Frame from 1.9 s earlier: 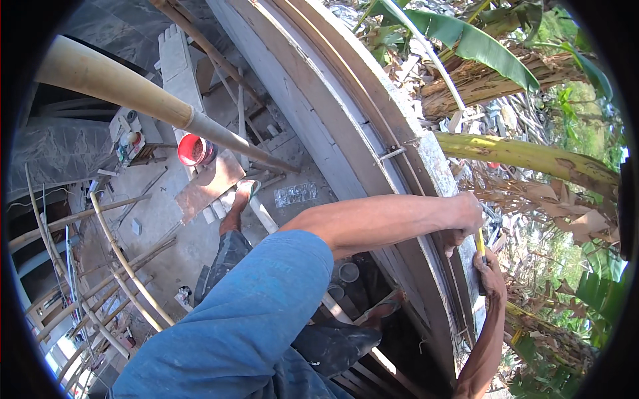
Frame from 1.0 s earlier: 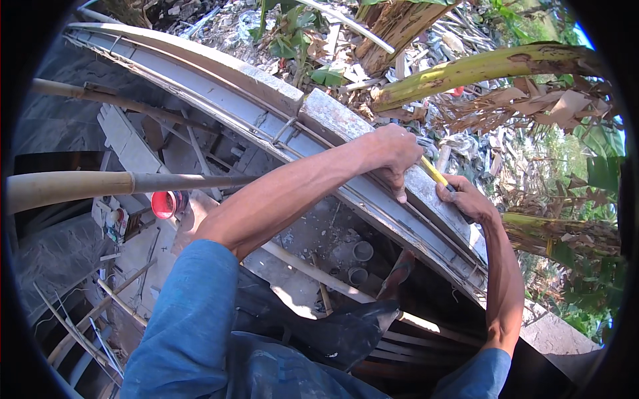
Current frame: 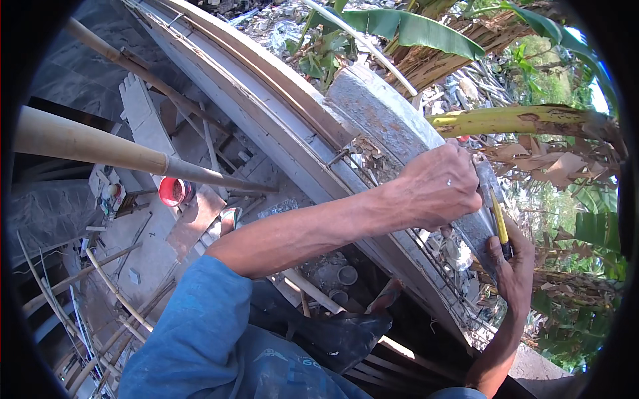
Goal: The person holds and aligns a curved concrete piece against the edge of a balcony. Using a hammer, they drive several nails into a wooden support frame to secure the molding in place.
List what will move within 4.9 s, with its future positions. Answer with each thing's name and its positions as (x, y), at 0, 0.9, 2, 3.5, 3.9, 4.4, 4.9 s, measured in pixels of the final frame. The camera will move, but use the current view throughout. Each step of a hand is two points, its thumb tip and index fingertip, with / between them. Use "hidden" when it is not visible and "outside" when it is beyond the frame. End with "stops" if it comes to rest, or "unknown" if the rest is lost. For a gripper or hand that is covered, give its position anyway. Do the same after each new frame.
cement-stained wooden board with batten: (424, 160) (356, 163) (352, 166) (325, 157) (262, 146) stops
yellow-handled claw hammer: (496, 211) (297, 179) (293, 176) (374, 194) (369, 176) (109, 125) hidden
left hand: (442, 209)/(442, 192) (286, 163)/(310, 148) (274, 165)/(294, 146) (290, 156)/(311, 140) (255, 198)/(239, 168) (193, 229)/(188, 227) (180, 197)/(180, 198)
right hand: (487, 238)/(494, 211) (337, 229)/(331, 176) (321, 224)/(315, 179) (372, 224)/(376, 208) (341, 200)/(345, 182) (103, 162)/(121, 111) (138, 136)/(167, 86)

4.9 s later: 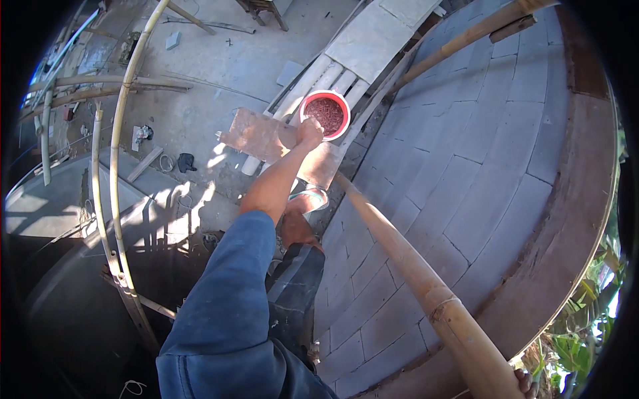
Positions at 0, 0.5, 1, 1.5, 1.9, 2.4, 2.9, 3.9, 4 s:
yellow-handled claw hammer: hidden hidden hidden hidden outside (497, 391) outside outside outside
metal nail: hidden hidden hidden (331, 106) (348, 136) (415, 281) outside outside outside
left hand: (320, 128)/(318, 128) (331, 115)/(325, 107) (325, 113)/(322, 110) (335, 107)/(335, 108) (350, 131)/(355, 137) (425, 256)/(430, 263) outside outside outside
right hand: (496, 395)/(529, 354) (489, 338)/(509, 325) (485, 343)/(504, 334) (489, 378)/(515, 355) outside/(531, 371) (500, 388)/(534, 357) outside outside outside

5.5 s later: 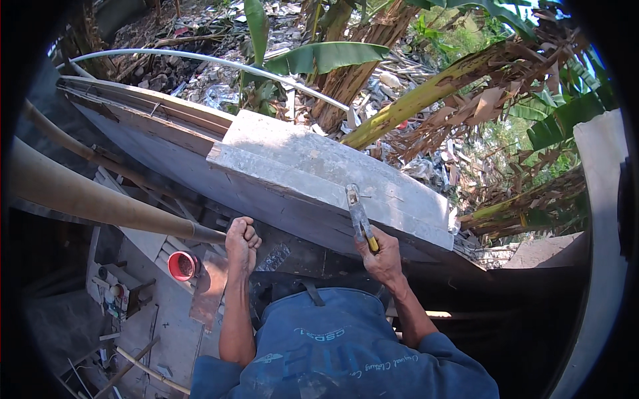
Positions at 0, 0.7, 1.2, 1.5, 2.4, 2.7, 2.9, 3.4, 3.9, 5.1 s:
cement-stained wooden board with batten: (334, 180) (328, 169) (324, 171) (317, 160) (147, 183) (75, 206) (52, 219) (33, 216) (46, 210) (108, 222)
yellow-handled claw hammer: (362, 221) (393, 189) (389, 191) (420, 208) (346, 259) (296, 265) (276, 244) (131, 101) (76, 120) (143, 152)
left hand: (241, 218)/(250, 222) (286, 169)/(286, 185) (294, 167)/(289, 172) (277, 175)/(274, 170) (61, 278)/(64, 226) (48, 335)/(29, 286) unknown
right hand: (354, 236)/(364, 245) (380, 227)/(394, 196) (383, 223)/(397, 207) (397, 242)/(409, 212) (296, 306)/(308, 273) (271, 316)/(272, 282) (252, 292)/(254, 275) (88, 157)/(94, 108) (53, 189)/(68, 151) (126, 195)/(137, 170)

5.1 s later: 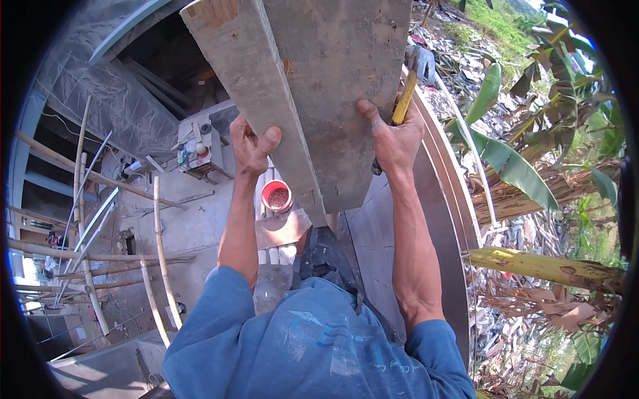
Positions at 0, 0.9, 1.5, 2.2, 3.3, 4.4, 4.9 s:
yellow-handled claw hammer: (406, 97) (396, 101) (393, 96) stops
left hand: (278, 133)/(275, 111) (370, 64)/(380, 69) (371, 2)/outside outside outside outside outside

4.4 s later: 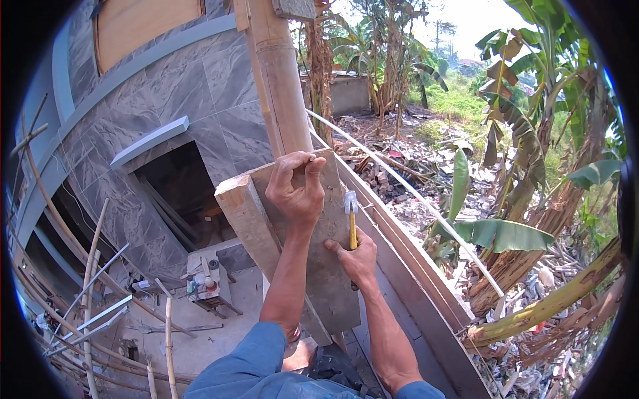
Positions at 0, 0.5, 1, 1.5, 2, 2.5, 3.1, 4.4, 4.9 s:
yellow-handled claw hammer: (352, 227) (353, 226) (358, 227) (357, 227) (382, 211) (358, 201) (390, 212) (397, 214) (370, 263)
metal nail: (305, 164) (303, 164) (304, 167) (305, 166) (316, 170) (322, 166) (323, 168) (319, 171) (317, 166)
left hand: (317, 158)/(309, 158) (316, 161)/(304, 168) (316, 163)/(303, 169) (316, 164)/(302, 171) (326, 166)/(315, 173) (329, 164)/(318, 171) (329, 166)/(318, 170) (327, 166)/(318, 169) (327, 165)/(316, 164)
right hand: (327, 242)/(342, 236) (327, 245)/(343, 237) (329, 243)/(346, 238) (327, 245)/(346, 241) (371, 221)/(374, 211) (358, 239)/(361, 207) (365, 220)/(372, 220) (377, 230)/(374, 235) (344, 265)/(361, 269)

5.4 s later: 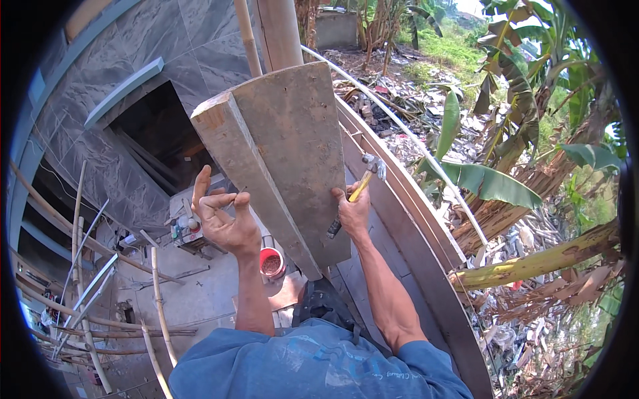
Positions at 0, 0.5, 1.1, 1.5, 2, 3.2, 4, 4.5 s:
cement-stained wooden board with batten: (283, 160) (267, 133) outside (261, 15) (246, 8) (259, 21) (255, 41) (243, 38)
yellow-handled claw hammer: (359, 188) (372, 177) outside outside (354, 176) (363, 122) (359, 127) (359, 128)
metal nail: (238, 197) (212, 184) hidden hidden hidden (298, 133) (316, 143) (317, 139)
left hand: (248, 189)/(235, 194) (204, 184)/(203, 192) unknown
right hand: (332, 188)/(350, 189) (334, 176)/(360, 176) outside outside (310, 179)/(339, 174) (312, 132)/(345, 123) (313, 147)/(341, 129) (318, 145)/(341, 130)

